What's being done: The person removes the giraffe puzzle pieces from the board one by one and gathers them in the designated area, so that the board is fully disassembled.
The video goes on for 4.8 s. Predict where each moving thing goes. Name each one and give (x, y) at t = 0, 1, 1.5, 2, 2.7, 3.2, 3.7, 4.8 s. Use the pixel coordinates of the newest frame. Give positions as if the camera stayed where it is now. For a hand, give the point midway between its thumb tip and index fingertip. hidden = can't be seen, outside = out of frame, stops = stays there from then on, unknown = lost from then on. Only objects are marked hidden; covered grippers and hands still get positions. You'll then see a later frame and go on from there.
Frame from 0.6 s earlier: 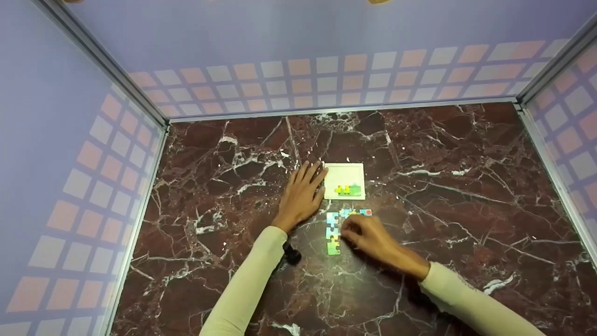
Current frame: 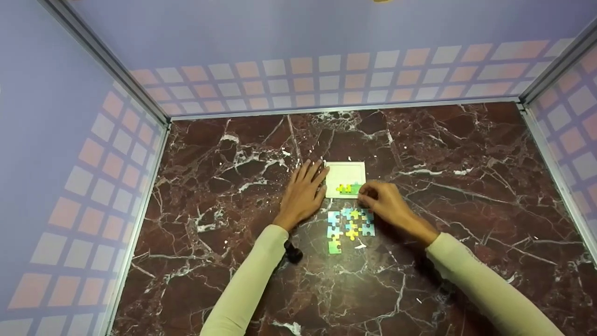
yellow and green puzzle piece: (344, 189) (344, 189) (344, 188) (345, 188) (349, 196) (350, 219) (349, 236) (350, 246)
right hand: (355, 194) (347, 185) (345, 185) (345, 184) (351, 191) (353, 212) (351, 228) (351, 239)

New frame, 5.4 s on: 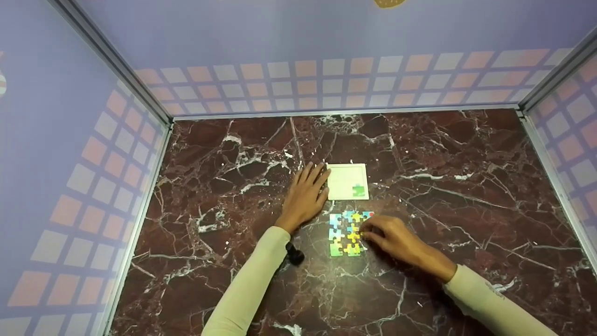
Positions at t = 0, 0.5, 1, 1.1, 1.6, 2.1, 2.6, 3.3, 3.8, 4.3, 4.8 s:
green corner puzzle piece: (358, 190) (358, 190) (358, 190) (358, 190) (358, 190) (358, 191) (358, 192) (364, 210) (368, 229) (367, 241) (369, 249)
right hand: (358, 229) (364, 206) (361, 194) (360, 192) (355, 186) (355, 187) (356, 184) (362, 202) (366, 220) (367, 233) (366, 239)

